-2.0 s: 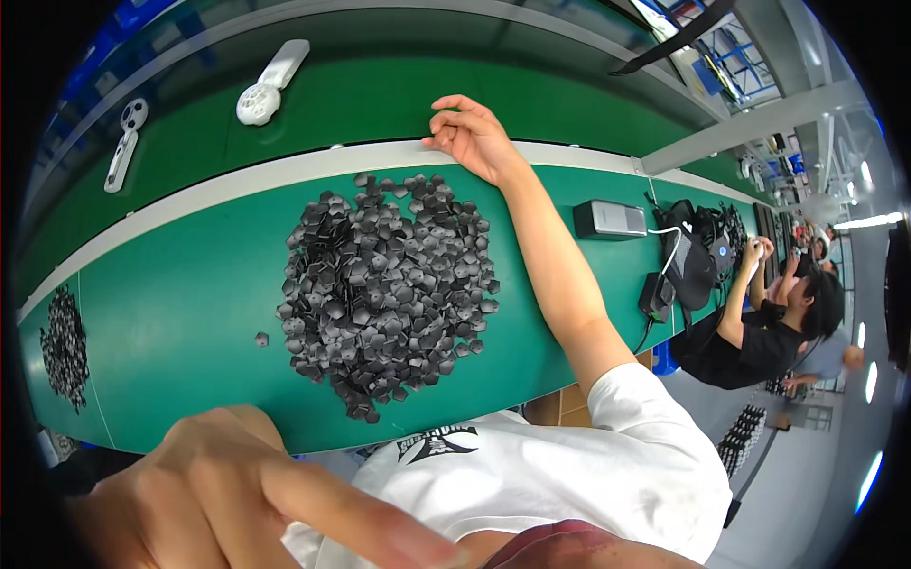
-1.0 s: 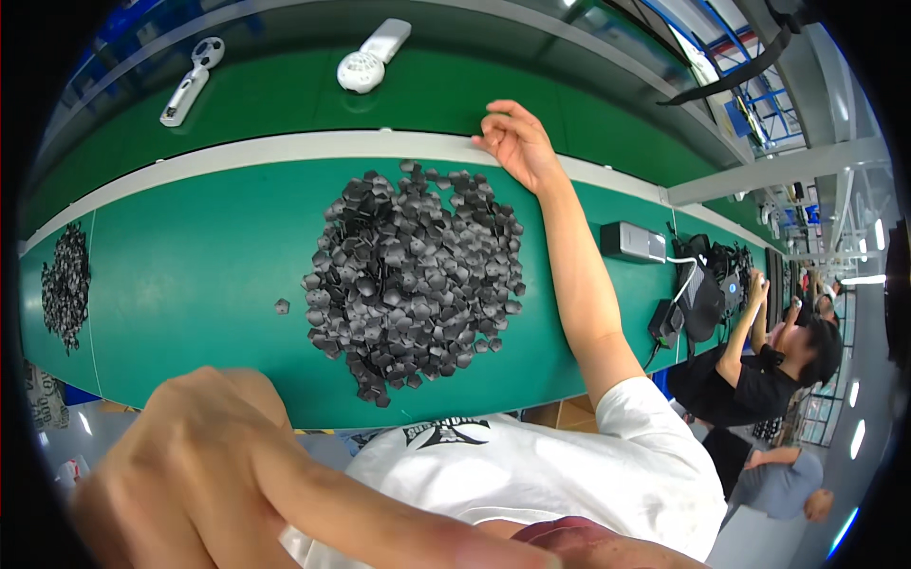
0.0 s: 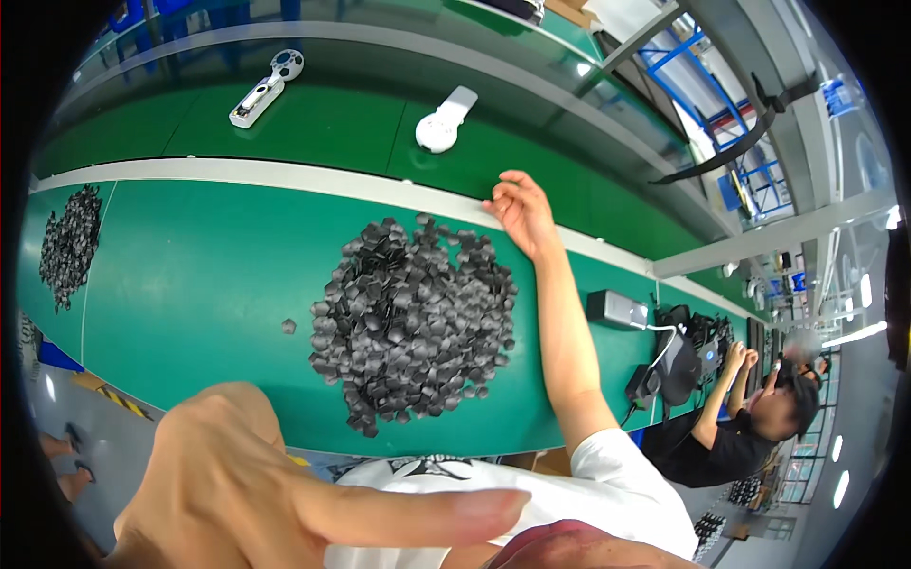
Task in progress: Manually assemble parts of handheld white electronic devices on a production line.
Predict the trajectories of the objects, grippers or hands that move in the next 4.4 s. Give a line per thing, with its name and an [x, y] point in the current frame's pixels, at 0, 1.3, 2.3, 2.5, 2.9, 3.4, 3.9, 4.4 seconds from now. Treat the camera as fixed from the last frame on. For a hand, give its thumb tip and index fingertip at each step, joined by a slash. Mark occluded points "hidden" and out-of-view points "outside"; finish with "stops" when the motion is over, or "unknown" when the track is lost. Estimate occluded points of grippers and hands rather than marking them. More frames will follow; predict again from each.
right hand: [515, 183]/[509, 171] [502, 173]/[492, 161] [469, 158]/[461, 148] [462, 154]/[453, 145] [452, 149]/[443, 141] [434, 142]/[426, 134] [423, 140]/[416, 132] [415, 140]/[408, 132]

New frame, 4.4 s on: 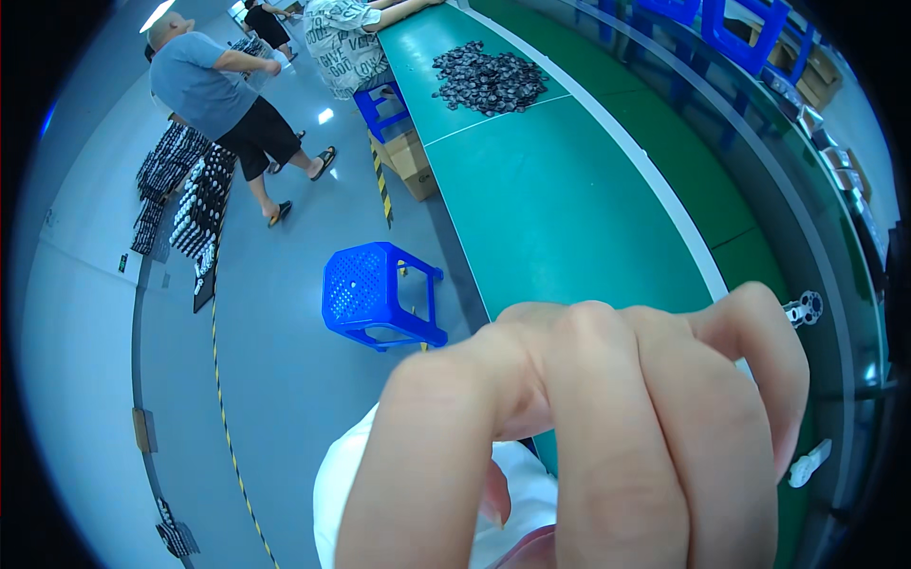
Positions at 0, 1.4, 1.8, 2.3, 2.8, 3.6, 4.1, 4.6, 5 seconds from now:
left hand: [615, 502]/[657, 499] [678, 415]/[705, 423] [693, 430]/[717, 438] [711, 422]/[741, 432] [693, 418]/[734, 423] [674, 462]/[717, 466] [685, 496]/[722, 498] unknown
right hand: [782, 421]/[786, 407] [783, 397]/[782, 390] [779, 400]/[779, 394] [780, 403]/[784, 392] [781, 404]/[785, 391] [781, 413]/[785, 403] stops

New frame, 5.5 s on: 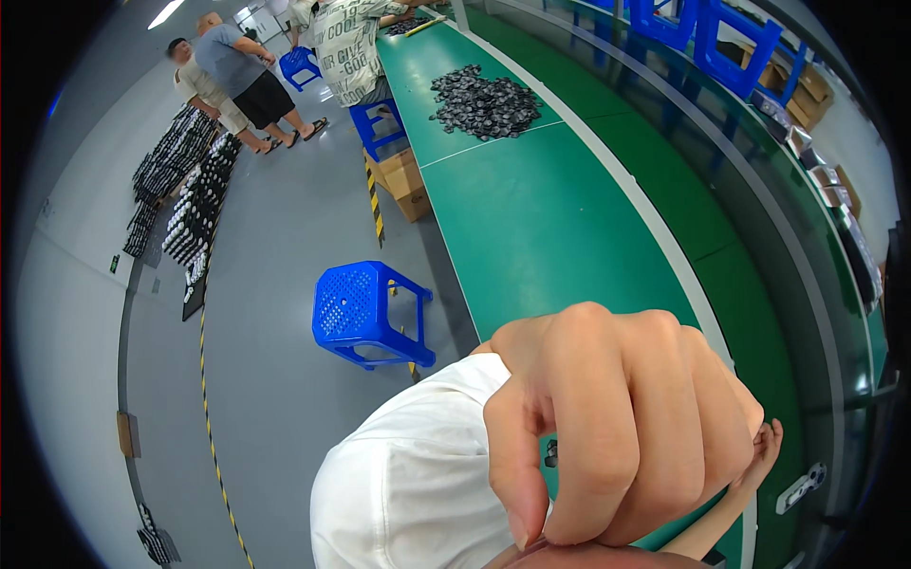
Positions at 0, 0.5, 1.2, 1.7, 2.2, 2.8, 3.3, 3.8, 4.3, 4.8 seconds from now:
left hand: outside/[561, 552] outside/[572, 558] outside outside outside/[587, 554] [561, 502]/[622, 451] [620, 287]/[647, 275] [602, 409]/[634, 389] [565, 560]/[607, 520] outside/[584, 544]
right hand: [769, 431]/[773, 419] [769, 434]/[774, 421] [769, 436]/[774, 424] [770, 438]/[774, 425] [771, 438]/[776, 425] [772, 418]/[776, 407] [780, 371]/[783, 359] [775, 403]/[779, 390] [771, 439]/[775, 421] [776, 442]/[782, 425]

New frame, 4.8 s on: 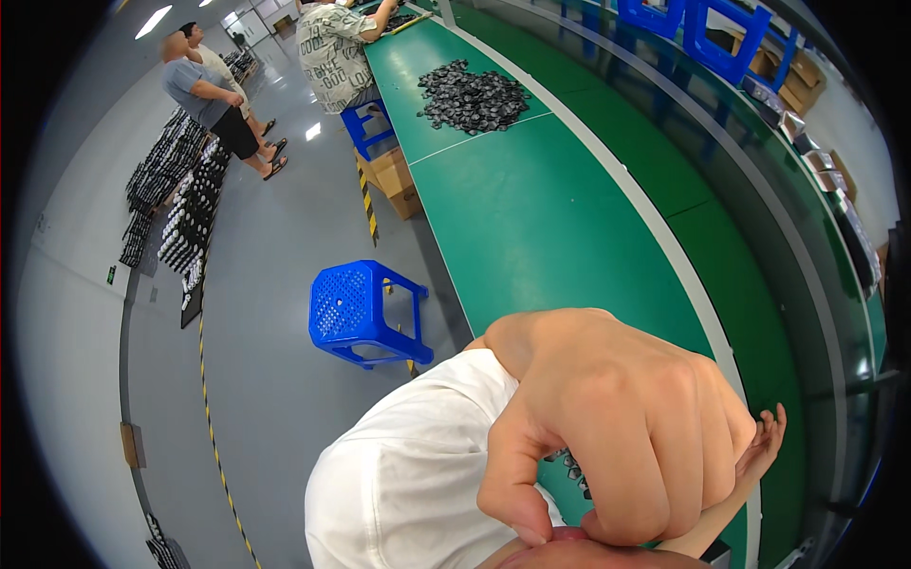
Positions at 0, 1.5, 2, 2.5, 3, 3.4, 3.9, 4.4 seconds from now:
left hand: [535, 543]/[587, 505] outside/[615, 520] outside/[618, 522] outside/[648, 513] outside/[633, 516] outside/[630, 515] [577, 553]/[620, 511] [575, 556]/[623, 507]
right hand: [775, 421]/[781, 404] [769, 428]/[765, 443] [767, 429]/[766, 442] stops

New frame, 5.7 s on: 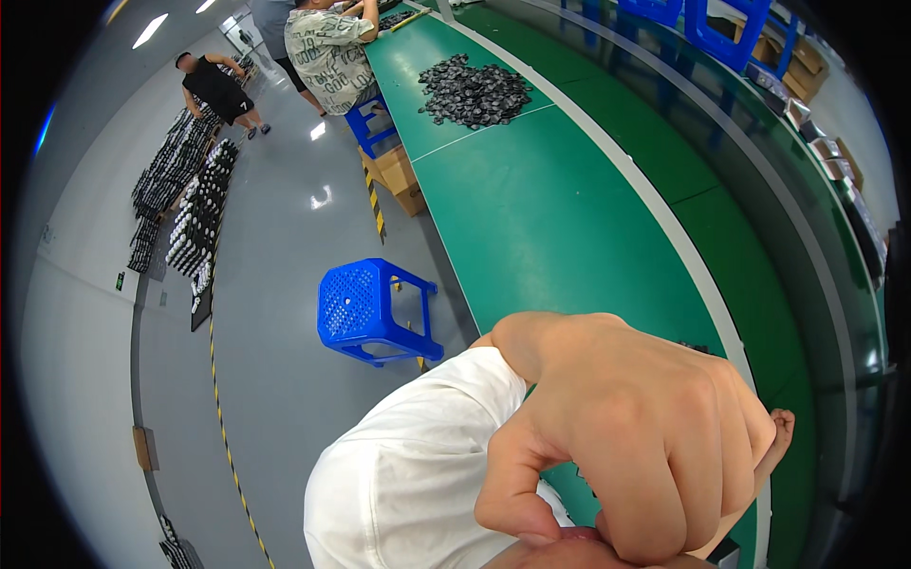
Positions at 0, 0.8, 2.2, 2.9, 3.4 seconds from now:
left hand: outside/[609, 515] [597, 560]/[626, 502] outside outside outside/[570, 568]

